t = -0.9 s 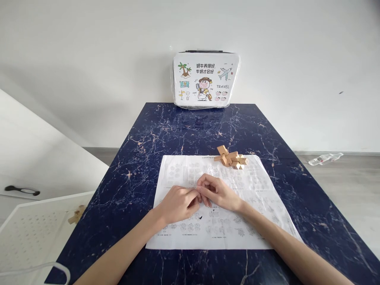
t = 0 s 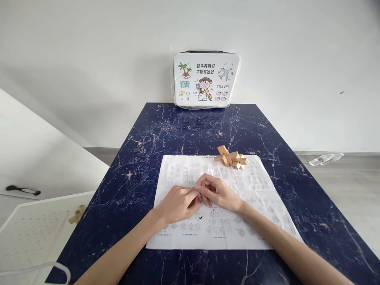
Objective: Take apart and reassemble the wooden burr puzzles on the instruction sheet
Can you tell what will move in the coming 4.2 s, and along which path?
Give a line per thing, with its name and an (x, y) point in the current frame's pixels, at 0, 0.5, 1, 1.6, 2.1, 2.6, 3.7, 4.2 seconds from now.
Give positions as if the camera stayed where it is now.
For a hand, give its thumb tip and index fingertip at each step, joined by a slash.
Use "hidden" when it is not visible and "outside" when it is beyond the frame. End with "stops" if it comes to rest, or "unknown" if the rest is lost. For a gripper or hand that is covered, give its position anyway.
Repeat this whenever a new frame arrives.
right hand: (197, 187)/(200, 191) (197, 186)/(201, 192) (196, 187)/(200, 192) (197, 187)/(201, 191) (197, 187)/(200, 192) (197, 187)/(200, 192) (230, 159)/(233, 176) (237, 158)/(237, 175)

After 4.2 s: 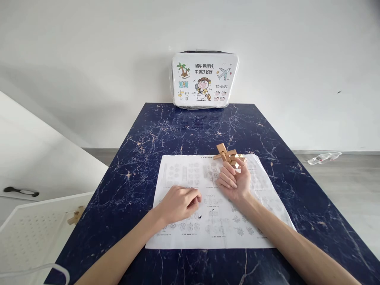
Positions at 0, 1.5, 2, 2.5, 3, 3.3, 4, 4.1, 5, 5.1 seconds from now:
chunky wooden burr puzzle: (237, 160) (239, 160) (240, 160) (222, 161) (198, 179) (197, 179) (196, 181) (196, 181) (193, 183) (193, 183)
left hand: (195, 197)/(199, 203) (195, 198)/(199, 203) (196, 198)/(200, 203) (195, 197)/(200, 198) (189, 178)/(189, 164) (199, 188)/(196, 167) (204, 196)/(199, 171) (205, 196)/(201, 170) (200, 192)/(197, 170) (200, 193)/(197, 170)
right hand: (235, 157)/(236, 175) (233, 157)/(225, 162) (238, 154)/(232, 164) (215, 170)/(212, 181) (199, 187)/(207, 194) (198, 187)/(206, 194) (206, 177)/(208, 186) (204, 176)/(209, 187) (197, 185)/(207, 191) (198, 184)/(208, 192)

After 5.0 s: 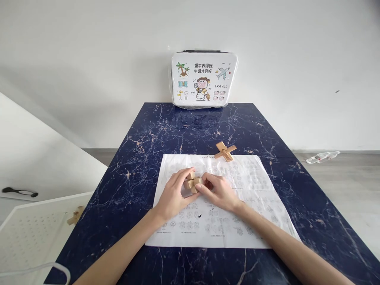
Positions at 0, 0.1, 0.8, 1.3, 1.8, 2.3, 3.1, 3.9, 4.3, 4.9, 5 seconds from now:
left hand: (200, 191)/(196, 169) (199, 192)/(196, 169) (198, 195)/(198, 175) (199, 196)/(198, 175) (202, 193)/(202, 175) (201, 193)/(203, 176) (202, 191)/(199, 167) (201, 194)/(199, 172) (200, 194)/(198, 173) (199, 191)/(197, 172) (199, 190)/(195, 170)
right hand: (197, 185)/(207, 190) (198, 183)/(208, 191) (199, 186)/(206, 193) (199, 186)/(207, 193) (199, 183)/(210, 195) (199, 190)/(216, 200) (202, 176)/(205, 182) (200, 179)/(206, 186) (199, 181)/(206, 187) (197, 183)/(205, 186) (196, 185)/(205, 184)

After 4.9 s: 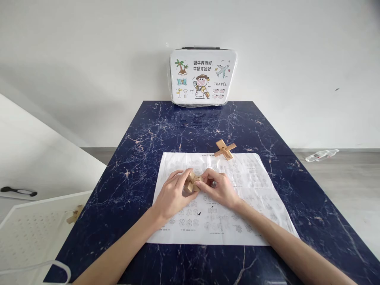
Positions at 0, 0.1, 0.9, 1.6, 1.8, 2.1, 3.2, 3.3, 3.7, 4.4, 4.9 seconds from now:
notched wooden block: hidden hidden hidden hidden (193, 178) (198, 164) (198, 175) stops
left hand: (198, 189)/(195, 170) (198, 189)/(194, 169) (193, 188)/(195, 165) (200, 196)/(199, 172) (202, 195)/(203, 177) (201, 193)/(197, 176) (191, 175)/(195, 170) (192, 176)/(195, 172) (193, 177)/(195, 172) (201, 194)/(195, 170) (201, 194)/(193, 168)
right hand: (196, 182)/(204, 185) (195, 184)/(203, 182) (195, 185)/(197, 185) (202, 180)/(201, 188) (203, 175)/(202, 184) (206, 167)/(206, 172) (199, 177)/(196, 175) stops

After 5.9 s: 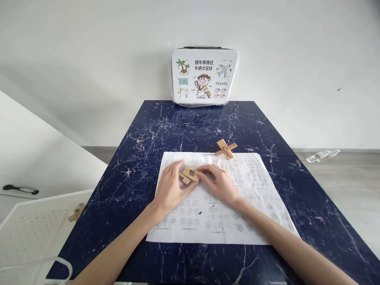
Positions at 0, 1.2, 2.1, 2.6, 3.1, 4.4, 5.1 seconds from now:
flat-slat wooden cross puzzle: (226, 149) (226, 149) (203, 162) (195, 185) (192, 181) stops
chunky wooden burr puzzle: (188, 176) (172, 168) (162, 164) stops
left hand: (197, 183)/(187, 162) (179, 168)/(174, 152) (188, 177)/(185, 159) (203, 209)/(200, 168) (197, 198)/(193, 166) (198, 196)/(194, 163) (197, 193)/(189, 159)
right hand: (200, 173)/(197, 172) (209, 166)/(212, 151) (211, 164)/(212, 175) (202, 182)/(212, 195) (201, 176)/(200, 183) (200, 180)/(205, 190) (200, 179)/(206, 192)

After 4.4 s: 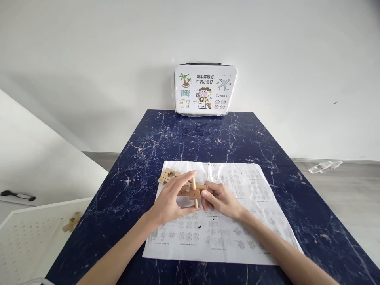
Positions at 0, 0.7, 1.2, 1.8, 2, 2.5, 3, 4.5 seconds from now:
flat-slat wooden cross puzzle: (194, 192) (194, 191) (191, 190) (200, 179) (200, 180) (195, 193) (193, 195) (194, 174)
flat slotted wooden slat: hidden hidden hidden hidden hidden hidden (196, 196) (176, 173)
left hand: (199, 209)/(195, 174) (199, 206)/(191, 169) (194, 201)/(190, 170) (182, 178)/(171, 163) (182, 181)/(173, 166) (203, 212)/(191, 172) (201, 211)/(198, 179) (185, 180)/(171, 162)
right hand: (201, 192)/(206, 202) (202, 191)/(207, 204) (199, 194)/(207, 206) (210, 178)/(210, 192) (208, 179)/(208, 193) (204, 191)/(207, 206) (203, 192)/(207, 207) (204, 183)/(200, 173)

